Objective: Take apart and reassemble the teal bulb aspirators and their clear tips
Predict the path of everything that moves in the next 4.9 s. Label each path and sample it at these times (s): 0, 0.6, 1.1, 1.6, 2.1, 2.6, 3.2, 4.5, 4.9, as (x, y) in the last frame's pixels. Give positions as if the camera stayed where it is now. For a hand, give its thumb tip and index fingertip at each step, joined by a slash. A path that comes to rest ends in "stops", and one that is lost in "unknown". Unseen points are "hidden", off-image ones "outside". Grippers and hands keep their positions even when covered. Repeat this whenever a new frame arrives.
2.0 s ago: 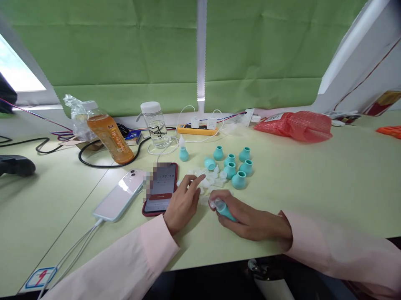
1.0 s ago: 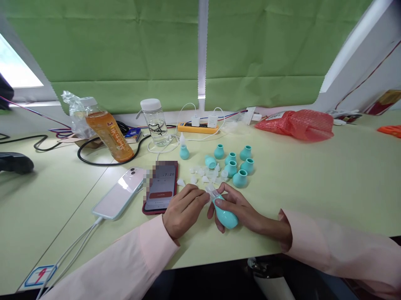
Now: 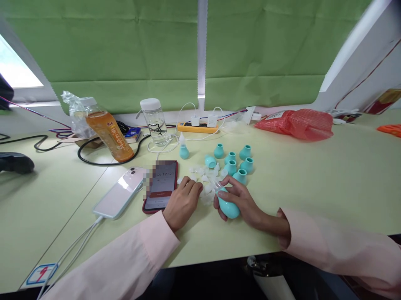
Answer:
teal aspirator bulb: (229, 206) (225, 211) (228, 226) (254, 148) (234, 149) (233, 150) hidden (233, 149) (233, 149)
teal aspirator bulb: (184, 152) (184, 152) (184, 152) (184, 152) (184, 152) (184, 152) (184, 153) (220, 213) (222, 205)
clear aspirator collar: (220, 191) (205, 206) (206, 225) (209, 200) hidden hidden hidden hidden hidden
clear aspirator collar: (182, 142) (182, 142) (182, 142) (182, 142) (182, 142) (182, 142) (181, 141) (212, 212) (213, 203)
left hand: (201, 189)/(203, 191) (213, 201)/(209, 206) (211, 203)/(200, 229) (211, 206)/(206, 201) (207, 201)/(211, 196) (206, 202)/(206, 199) (208, 203)/(206, 202) (210, 203)/(201, 220) (201, 185)/(198, 208)
right hand: (220, 190)/(225, 187) (210, 219)/(212, 210) (224, 247)/(216, 236) (251, 143)/(244, 137) (234, 149)/(234, 147) (234, 152)/(233, 145) (186, 164)/(177, 147) (212, 216)/(216, 216) (217, 210)/(216, 212)

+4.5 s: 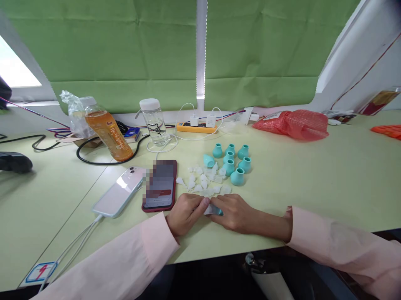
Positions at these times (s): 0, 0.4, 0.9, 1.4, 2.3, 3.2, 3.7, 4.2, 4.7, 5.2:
teal aspirator bulb: (217, 211) (220, 203) (223, 215) (226, 203) (223, 202) (226, 207) (226, 204) (222, 207) (223, 220) (222, 221)
clear aspirator collar: (210, 209) (211, 201) (214, 207) (215, 196) (213, 196) (214, 191) (215, 191) (208, 205) (209, 213) (210, 221)
small clear aspirator tip: hidden hidden (208, 205) (210, 195) (208, 192) (208, 190) (202, 187) hidden hidden hidden
left hand: (208, 201)/(199, 219) (199, 184)/(196, 206) (198, 191)/(206, 182) (212, 202)/(213, 204) (210, 200)/(210, 204) (210, 196)/(210, 198) (202, 189)/(201, 185) (209, 202)/(208, 203) (215, 214)/(207, 231) (215, 209)/(202, 226)
right hand: (210, 214)/(214, 214) (215, 208)/(214, 211) (220, 216)/(208, 208) (214, 209)/(215, 196) (213, 207)/(213, 197) (214, 199)/(216, 194) (215, 199)/(217, 190) (208, 217)/(210, 210) (212, 235)/(216, 229) (214, 240)/(219, 230)

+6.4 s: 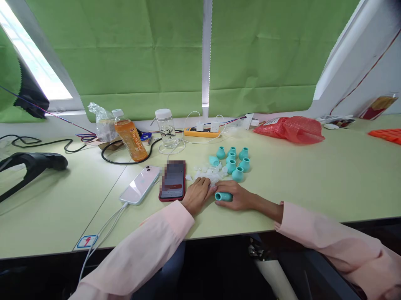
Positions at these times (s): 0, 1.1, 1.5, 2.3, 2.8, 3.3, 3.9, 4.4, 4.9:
teal aspirator bulb: (224, 197) (231, 193) (227, 191) (267, 153) (258, 155) (255, 158) (256, 164) stops
left hand: (215, 187)/(211, 190) (213, 185)/(214, 180) (213, 178)/(213, 173) (207, 179)/(211, 173) (207, 175)/(209, 169) (200, 162)/(199, 160) (203, 174)/(203, 171) (203, 177)/(202, 172) (206, 178)/(204, 174)
right hand: (217, 204)/(214, 197) (221, 185)/(224, 185) (219, 180)/(222, 183) (266, 150)/(258, 143) (253, 152)/(255, 153) (250, 151)/(251, 155) (220, 175)/(218, 173) (212, 183)/(212, 175) (214, 182)/(214, 175)

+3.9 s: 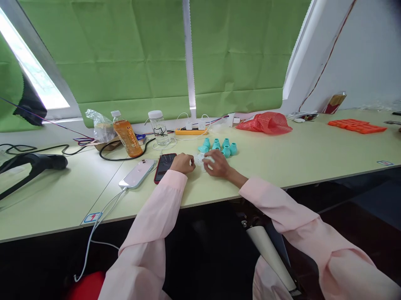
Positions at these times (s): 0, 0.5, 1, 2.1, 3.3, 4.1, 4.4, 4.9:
clear aspirator collar: hidden (203, 166) (204, 166) (205, 157) (204, 156) (206, 160) stops
left hand: (192, 164)/(192, 162) (193, 167)/(192, 163) (195, 167)/(194, 165) (199, 162)/(199, 160) (199, 158)/(196, 147) (203, 160)/(200, 149) (203, 163)/(202, 154) (200, 163)/(201, 157)
right hand: (206, 162)/(205, 161) (201, 170)/(201, 165) (202, 170)/(202, 164) (204, 160)/(204, 153) (203, 159)/(202, 151) (201, 162)/(201, 155) stops

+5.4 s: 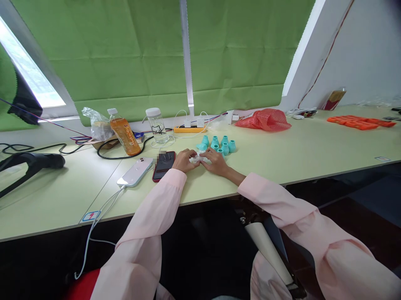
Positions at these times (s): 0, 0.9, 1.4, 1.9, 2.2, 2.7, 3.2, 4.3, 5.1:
teal aspirator bulb: hidden hidden hidden hidden hidden hidden hidden (218, 147) (214, 159)
left hand: (199, 162)/(199, 157) (201, 162)/(201, 156) (201, 161)/(200, 154) (199, 153)/(199, 155) (199, 154)/(201, 156) (198, 155)/(201, 156) (197, 155)/(201, 156) (193, 149)/(195, 149) (196, 150)/(196, 151)
right hand: (201, 161)/(199, 157) (200, 161)/(198, 157) (201, 159)/(199, 156) (204, 157)/(199, 156) (204, 157)/(198, 156) (204, 158)/(198, 156) (203, 157)/(198, 156) (214, 146)/(215, 141) (212, 150)/(216, 155)

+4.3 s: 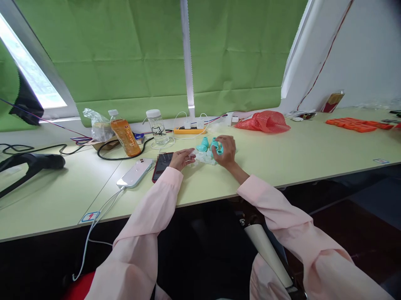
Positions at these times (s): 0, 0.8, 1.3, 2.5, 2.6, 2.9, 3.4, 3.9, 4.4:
teal aspirator bulb: (218, 148) (214, 160) (208, 166) (208, 156) (209, 157) stops
left hand: (193, 151)/(195, 151) (195, 151)/(195, 153) (194, 151)/(193, 154) (199, 156)/(198, 155) (200, 155)/(199, 155) (201, 157)/(201, 156) (201, 162)/(201, 156) (203, 161)/(203, 157) (204, 161)/(205, 157)
right hand: (213, 147)/(215, 142) (212, 151)/(216, 157) (201, 171)/(205, 167) (206, 160)/(206, 151) (207, 160)/(206, 153) (208, 160)/(206, 155) (208, 163)/(205, 158) stops

